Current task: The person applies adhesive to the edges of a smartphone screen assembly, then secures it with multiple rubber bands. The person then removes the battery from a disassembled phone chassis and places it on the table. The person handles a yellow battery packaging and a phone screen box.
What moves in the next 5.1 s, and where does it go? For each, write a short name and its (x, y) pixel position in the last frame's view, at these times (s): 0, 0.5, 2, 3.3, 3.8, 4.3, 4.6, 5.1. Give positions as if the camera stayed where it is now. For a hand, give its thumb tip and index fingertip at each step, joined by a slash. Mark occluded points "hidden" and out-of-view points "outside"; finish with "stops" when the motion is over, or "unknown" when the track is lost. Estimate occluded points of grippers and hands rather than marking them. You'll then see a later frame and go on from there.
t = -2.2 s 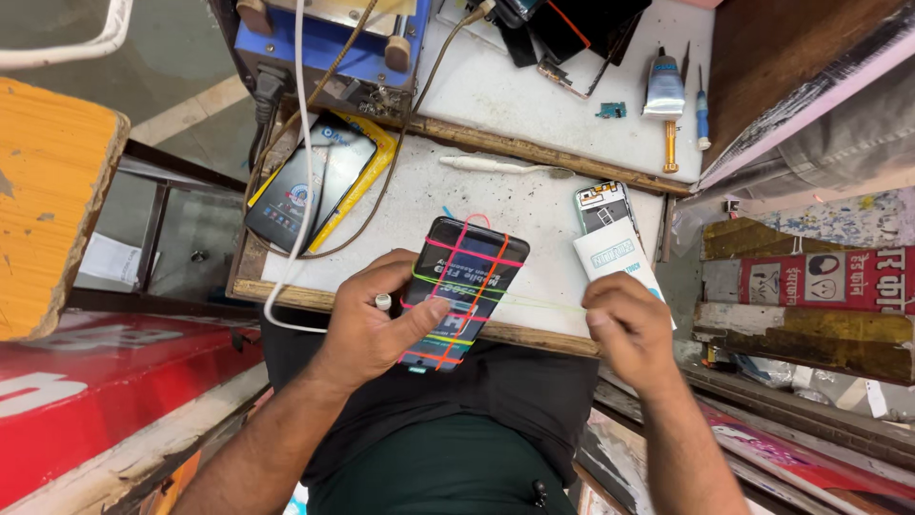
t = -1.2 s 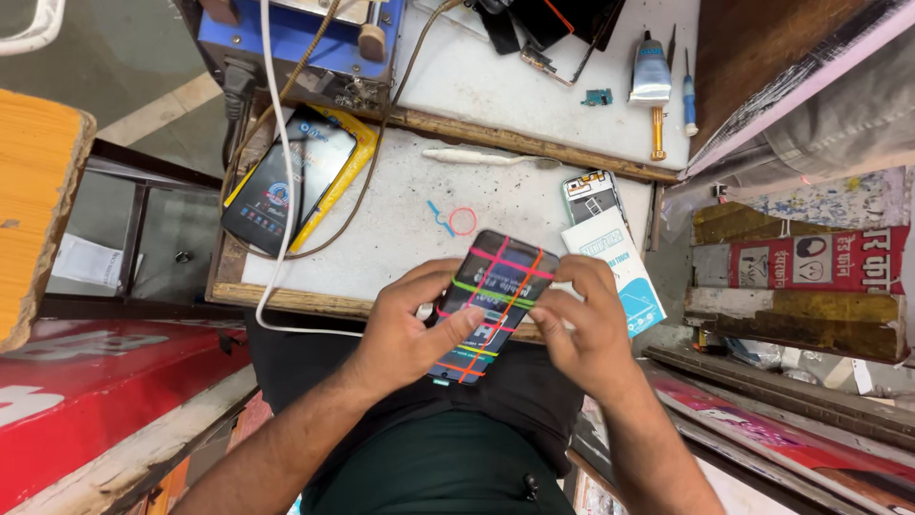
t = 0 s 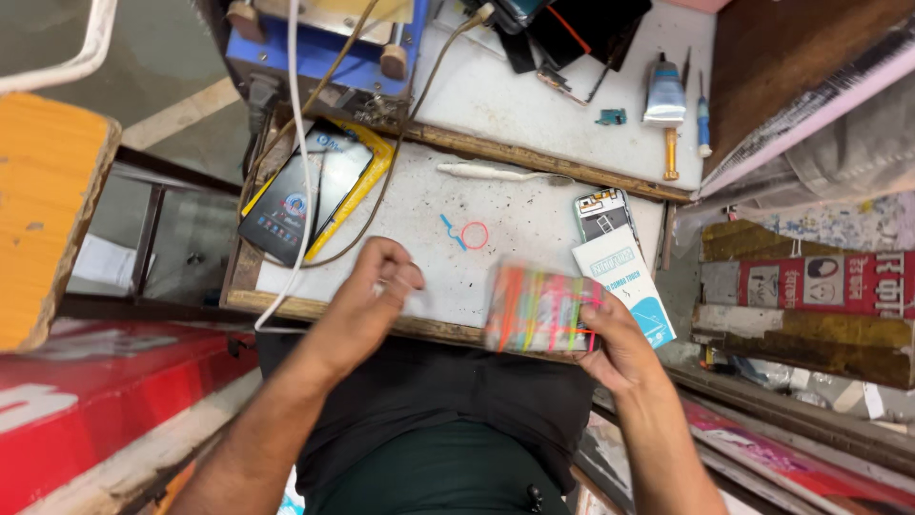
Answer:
phone wrapped in rubber bands: (543, 310) (549, 253) (427, 241) (418, 240) (418, 240) (418, 240) (428, 231) (403, 252)
white charging cable: (279, 330) (339, 336) (284, 370) (291, 345) stops
white and blue screen box: (625, 286) (625, 286) (625, 286) (625, 286) (625, 286) (611, 286) (613, 280) (589, 241)
left hand: (417, 271)/(416, 256) (474, 341)/(491, 317) (291, 375)/(277, 364) unknown
right hand: (576, 315)/(554, 288) (540, 279)/(541, 247) (412, 274)/(418, 246) (527, 312)/(526, 324) (542, 311)/(542, 299) (565, 307)/(612, 253) (570, 302)/(613, 249) (543, 270)/(576, 216)

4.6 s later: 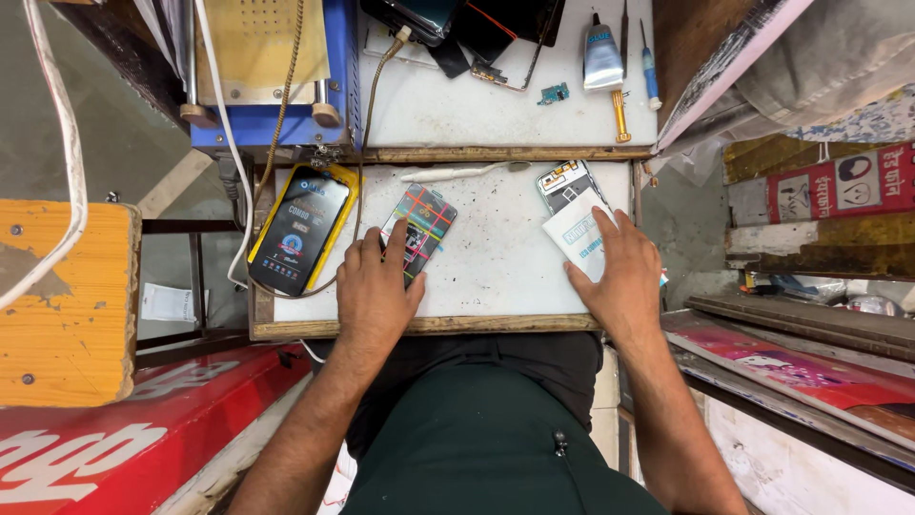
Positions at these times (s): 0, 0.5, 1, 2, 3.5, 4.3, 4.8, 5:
phone wrapped in rubber bands: (416, 233) (401, 254) (401, 254) (410, 248) (398, 248) (305, 228) (300, 240) (300, 240)
white and blue screen box: (592, 246) (560, 211) stops
open phone chassis: hidden hidden hidden (546, 253) (562, 273) (556, 277) stops
yellow packaging sleeve: (332, 215) (332, 215) (332, 215) (332, 215) (332, 215) (332, 215) (470, 249) (465, 242)
white phone battery: hidden hidden hidden (538, 257) (552, 279) (547, 283) stops
left hand: (424, 281)/(400, 222) (324, 248)/(286, 201) (315, 247)/(283, 207) (381, 265)/(361, 226) (399, 317)/(374, 256) (340, 296)/(314, 240) (442, 280)/(427, 240) (454, 268)/(443, 243)
right hand: (569, 267)/(600, 208) (536, 242)/(556, 185) (500, 298)/(496, 271) (570, 258)/(552, 220) (585, 271)/(561, 242) (578, 271)/(555, 244) stops

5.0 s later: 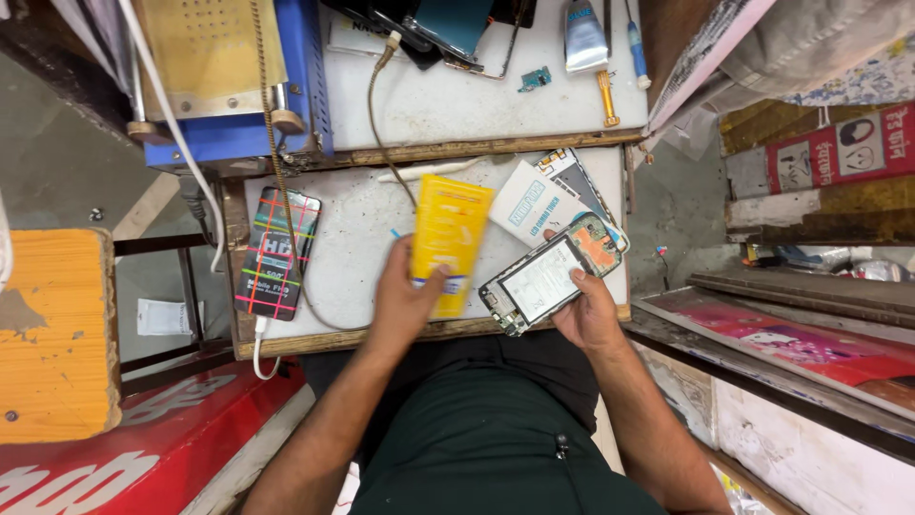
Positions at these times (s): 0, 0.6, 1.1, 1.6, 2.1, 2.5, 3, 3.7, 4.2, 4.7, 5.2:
open phone chassis: (552, 273) (537, 277) (500, 264) (493, 273) (485, 271) (481, 275) (502, 255) (512, 254) (504, 266) stops
yellow packaging sleeve: (449, 246) (454, 265) (394, 278) stops
white phone battery: (542, 282) (525, 285) (496, 274) (492, 284) (493, 286) (490, 290) (498, 262) (507, 256) (446, 220) (395, 217) (395, 217)
left hand: (445, 266)/(433, 241) (442, 267)/(436, 220) (466, 297)/(466, 264) (481, 271)/(478, 257) (502, 259)/(502, 244) (501, 258)/(500, 245) (474, 306)/(466, 284) (501, 311)/(512, 299) (433, 228)/(433, 214) (423, 262)/(426, 249) (496, 250)/(497, 237)
right hand: (574, 268)/(547, 239) (574, 265)/(539, 237) (564, 223)/(497, 205) (554, 221)/(492, 194) (541, 219)/(483, 191) (534, 223)/(482, 200) (564, 198)/(504, 179) (572, 198)/(508, 185) (565, 205)/(503, 188) (563, 214)/(501, 190) (553, 220)/(503, 194)

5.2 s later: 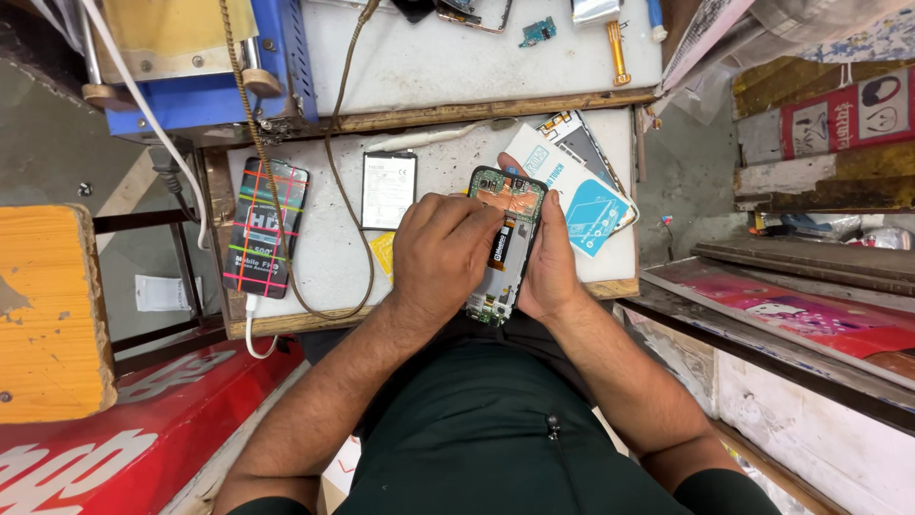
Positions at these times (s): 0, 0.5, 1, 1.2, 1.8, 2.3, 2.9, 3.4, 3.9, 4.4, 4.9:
open phone chassis: (500, 245) (495, 242) (477, 238) (475, 238) (478, 237) (478, 239) (476, 230) (476, 227) (477, 227) (484, 224) (499, 223)
small green circuit board: hidden hidden hidden hidden hidden hidden hidden hidden hidden (487, 295) (448, 256)
left hand: (495, 222)/(497, 209) (491, 221)/(490, 209) (477, 212)/(471, 203) (476, 211)/(469, 202) (475, 220)/(481, 206) (471, 223)/(480, 205) (474, 302)/(479, 293) (473, 310)/(474, 296) (477, 306)/(479, 291) (467, 313)/(471, 285) (450, 288)/(451, 275)
right hand: (556, 189)/(503, 162) (548, 185)/(496, 161) (521, 178)/(471, 162) (517, 178)/(469, 163) (516, 174)/(467, 161) (515, 177)/(467, 162) (517, 169)/(464, 155) (519, 167)/(465, 152) (521, 165)/(467, 153) (532, 163)/(477, 150) (553, 163)/(498, 142)

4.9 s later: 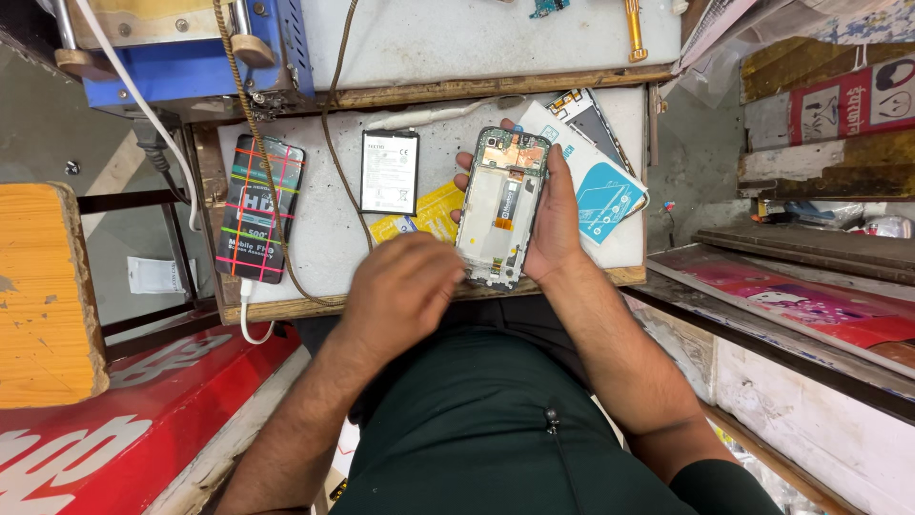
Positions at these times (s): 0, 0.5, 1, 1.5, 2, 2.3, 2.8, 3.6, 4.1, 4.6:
open phone chassis: (502, 207) (515, 203) (509, 209) (507, 209) (503, 207) (502, 211) (513, 204) (523, 196) (517, 198) (501, 196)
small green circuit board: (451, 245) (404, 199) stops
left hand: (452, 274)/(453, 260) (476, 286)/(468, 255) (493, 280)/(491, 260) (492, 270)/(494, 259) (491, 264)/(493, 256) (493, 259)/(492, 249) (503, 275)/(478, 212) (512, 273)/(469, 205) (533, 272)/(464, 188) (513, 271)/(439, 186)
right hand: (559, 145)/(503, 122) (576, 148)/(531, 110) (564, 150)/(521, 115) (559, 146)/(514, 115) (557, 148)/(508, 119) (555, 148)/(503, 118) (581, 147)/(527, 111) (600, 153)/(532, 119) (575, 149)/(520, 124) (542, 195)/(531, 114)

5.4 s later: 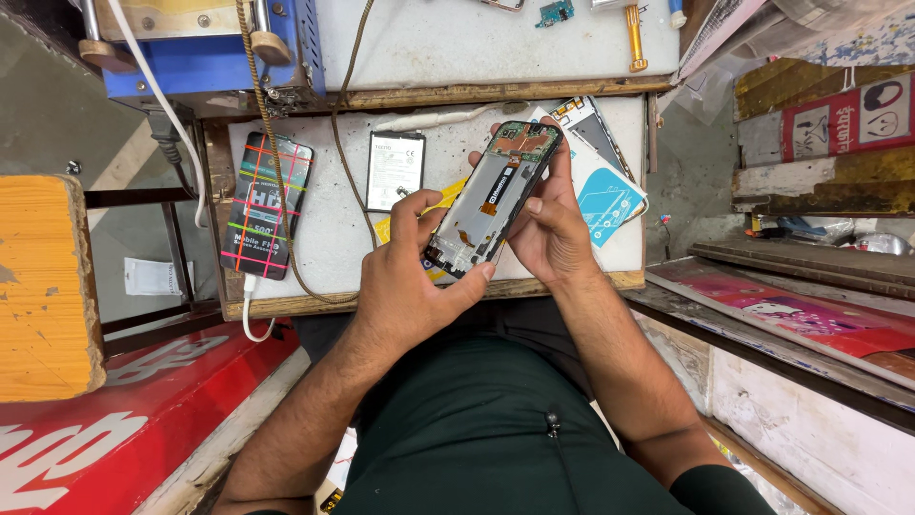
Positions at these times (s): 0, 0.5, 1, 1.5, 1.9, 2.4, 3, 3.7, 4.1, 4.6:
phone screen with yellow backing: hidden hidden hidden (518, 213) (528, 213) (537, 222) (530, 235) (532, 250) (501, 255) (438, 234)
open phone chassis: (493, 203) (491, 201) (498, 202) (503, 196) (511, 193) (514, 197) (508, 183) (416, 171) stops
left hand: (487, 271)/(432, 192) (478, 274)/(428, 198) (480, 277)/(436, 211) (494, 278)/(446, 217) (499, 279)/(454, 221) (496, 279)/(467, 237) (488, 273)/(441, 216) (414, 247)/(392, 197) (487, 289)/(489, 270) (447, 263)/(445, 241)
right hand: (526, 205)/(544, 118) (525, 213)/(545, 121) (538, 217)/(551, 129) (543, 191)/(552, 125) (553, 182)/(563, 130) (558, 191)/(572, 124) (536, 207)/(544, 143) (579, 195)/(555, 149) (519, 206)/(509, 161) (464, 291)/(455, 259)

